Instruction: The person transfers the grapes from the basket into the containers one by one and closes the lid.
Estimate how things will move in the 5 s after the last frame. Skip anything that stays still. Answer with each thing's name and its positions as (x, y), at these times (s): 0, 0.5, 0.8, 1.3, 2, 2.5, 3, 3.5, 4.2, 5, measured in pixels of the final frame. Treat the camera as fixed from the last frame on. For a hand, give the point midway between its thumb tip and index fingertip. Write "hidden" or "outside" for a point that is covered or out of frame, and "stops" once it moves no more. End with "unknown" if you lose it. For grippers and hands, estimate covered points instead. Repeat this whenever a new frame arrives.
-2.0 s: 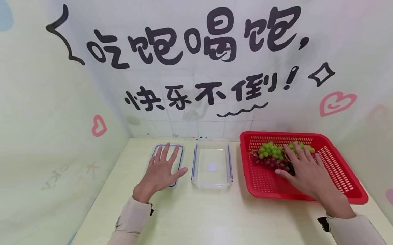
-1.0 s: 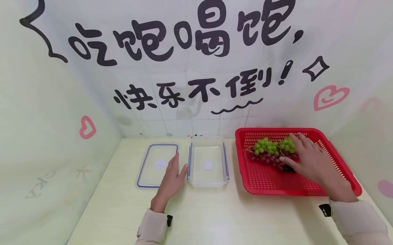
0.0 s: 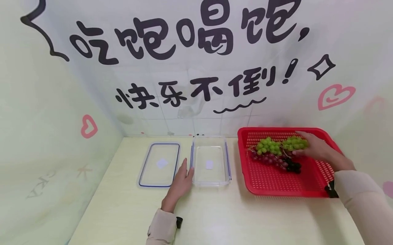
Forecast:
green grape bunch: (295, 144) (293, 144) (292, 144) (291, 145) (294, 141) (299, 138) (298, 135) (282, 127) (262, 129) (237, 132)
right hand: (287, 143) (285, 145) (284, 145) (284, 147) (286, 143) (292, 140) (292, 130) (277, 121) (258, 121) (235, 126)

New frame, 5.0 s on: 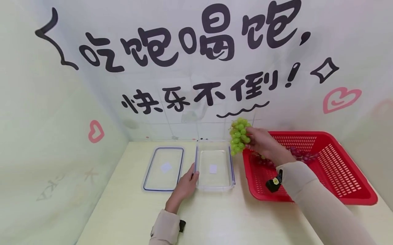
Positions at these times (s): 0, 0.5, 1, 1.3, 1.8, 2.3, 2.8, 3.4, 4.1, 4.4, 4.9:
green grape bunch: (239, 136) (228, 139) (216, 146) (214, 150) (210, 155) (207, 157) stops
right hand: (238, 130) (227, 131) (218, 139) (214, 143) (211, 147) (206, 150) (205, 152) (212, 150) (226, 138) (241, 133) (260, 131)

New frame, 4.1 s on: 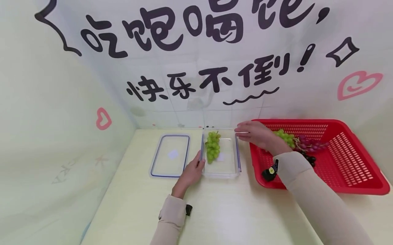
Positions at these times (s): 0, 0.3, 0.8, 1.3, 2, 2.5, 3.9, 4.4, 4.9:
green grape bunch: (286, 139) (286, 139) (286, 139) (286, 139) (281, 139) (279, 139) (283, 130) (282, 126) (274, 122)
right hand: (232, 127) (248, 122) (267, 120) (281, 121) (271, 132) (268, 140) (275, 125) (275, 119) (268, 114)

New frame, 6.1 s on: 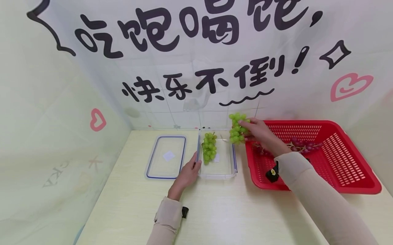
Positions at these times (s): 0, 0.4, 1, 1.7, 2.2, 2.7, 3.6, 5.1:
green grape bunch: (238, 129) (231, 131) (226, 135) (221, 140) (218, 143) (218, 144) (222, 145) (222, 145)
right hand: (234, 123) (226, 125) (222, 131) (220, 137) (219, 138) (220, 136) (222, 135) (258, 136)

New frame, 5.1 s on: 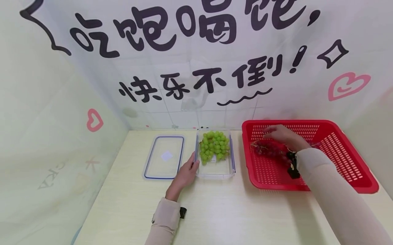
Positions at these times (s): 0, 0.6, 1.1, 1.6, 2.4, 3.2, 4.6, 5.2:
red grape bunch: (273, 151) (273, 151) (271, 151) (271, 153) (270, 146) (268, 133) (230, 133) (218, 139)
right hand: (256, 135) (258, 146) (257, 152) (258, 152) (258, 140) (257, 125) (220, 125) (209, 133)

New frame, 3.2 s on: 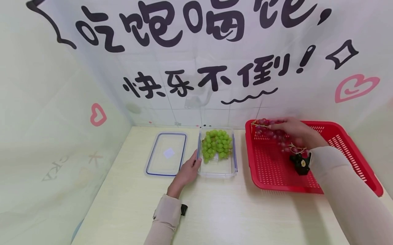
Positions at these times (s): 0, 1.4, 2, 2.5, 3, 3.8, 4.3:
red grape bunch: (273, 133) (234, 132) (222, 138) (221, 149) (221, 156) (216, 165) (216, 165)
right hand: (261, 125) (224, 123) (213, 131) (210, 142) (210, 149) (211, 150) (225, 138)

